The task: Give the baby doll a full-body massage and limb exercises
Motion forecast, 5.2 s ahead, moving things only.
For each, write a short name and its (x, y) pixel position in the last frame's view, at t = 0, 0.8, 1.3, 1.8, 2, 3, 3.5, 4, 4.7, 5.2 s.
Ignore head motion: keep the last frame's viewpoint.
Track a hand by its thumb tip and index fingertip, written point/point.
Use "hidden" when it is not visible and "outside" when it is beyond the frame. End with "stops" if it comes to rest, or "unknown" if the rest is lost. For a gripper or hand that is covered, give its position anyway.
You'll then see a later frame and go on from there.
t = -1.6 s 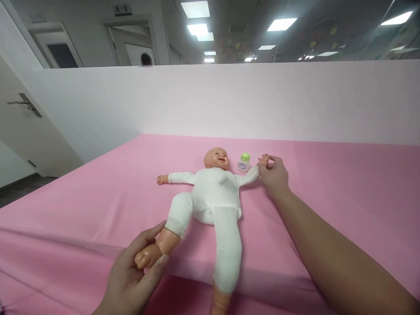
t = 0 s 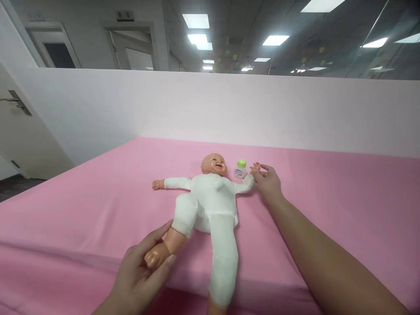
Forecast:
right hand: (254, 171)/(261, 167) (250, 172)/(258, 161) (228, 186)/(223, 176) (222, 193)/(213, 191) (223, 194)/(214, 192) (258, 173)/(260, 171) (258, 184)/(262, 180) (258, 183)/(262, 180) (258, 182)/(262, 178) (251, 187)/(251, 179)

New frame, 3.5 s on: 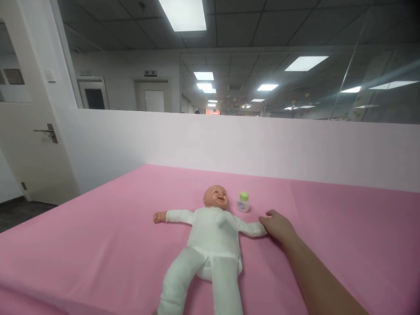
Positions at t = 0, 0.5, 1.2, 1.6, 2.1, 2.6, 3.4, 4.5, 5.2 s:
right hand: (263, 219)/(267, 215) (262, 218)/(266, 214) (262, 217)/(266, 212) (254, 224)/(254, 214) outside outside (225, 254)/(225, 236) outside (229, 299)/(231, 270)

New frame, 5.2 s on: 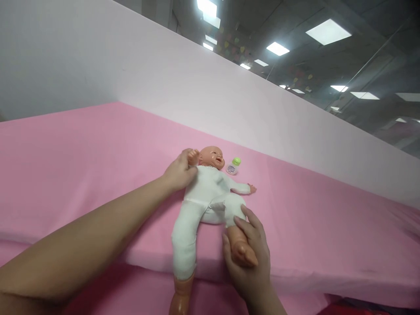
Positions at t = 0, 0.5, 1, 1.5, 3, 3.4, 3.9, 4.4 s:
left hand: (194, 168)/(194, 152) (205, 183)/(206, 165) (198, 163)/(197, 163) (190, 156)/(187, 164) (204, 173)/(203, 159) (195, 159)/(193, 162) (191, 157)/(189, 155) (202, 170)/(202, 158)
right hand: (228, 236)/(235, 219) (214, 199)/(215, 187) (219, 204)/(224, 190) (226, 277)/(229, 263) (220, 202)/(227, 189) (235, 236)/(248, 216) (221, 270)/(225, 250) (224, 236)/(233, 218)

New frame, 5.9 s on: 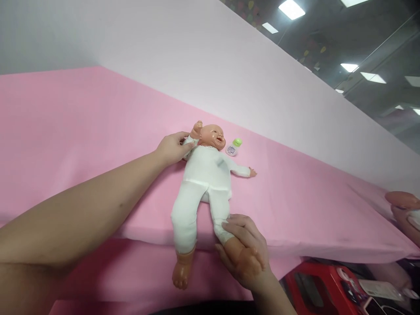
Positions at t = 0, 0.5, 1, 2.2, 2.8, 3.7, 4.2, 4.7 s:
right hand: (220, 242)/(222, 226) (214, 244)/(213, 235) (223, 230)/(230, 214) (211, 192)/(218, 172) (212, 234)/(212, 218) (221, 192)/(231, 171) (214, 183)/(220, 161) (215, 171)/(220, 154)

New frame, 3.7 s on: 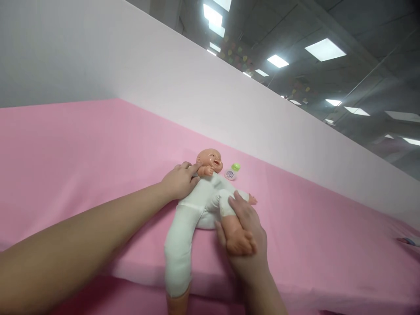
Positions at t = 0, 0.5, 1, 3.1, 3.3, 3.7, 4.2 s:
baby doll with white cloth body: (201, 199) (201, 198) (200, 199) (196, 186) stops
left hand: (199, 176)/(202, 163) (198, 175)/(201, 162) (197, 174)/(198, 160) (190, 166)/(192, 157) (190, 170)/(196, 164) (190, 168)/(194, 159) (171, 151)/(170, 152)
right hand: (219, 220)/(229, 198) (212, 209)/(218, 187) (214, 197)/(219, 179) (215, 190)/(215, 175) (207, 189)/(212, 172) (212, 197)/(215, 178) (196, 266)/(186, 249)

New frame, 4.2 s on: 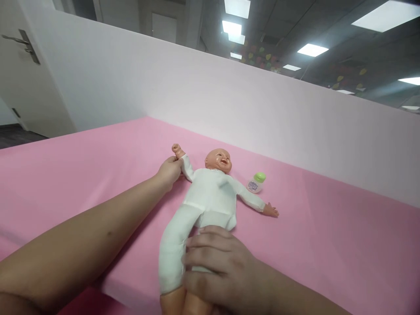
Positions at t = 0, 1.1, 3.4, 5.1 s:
left hand: (186, 160)/(185, 161) (198, 167)/(197, 161) unknown
right hand: outside/(185, 285) (233, 207)/(230, 193) (205, 261)/(200, 239) outside/(177, 303)

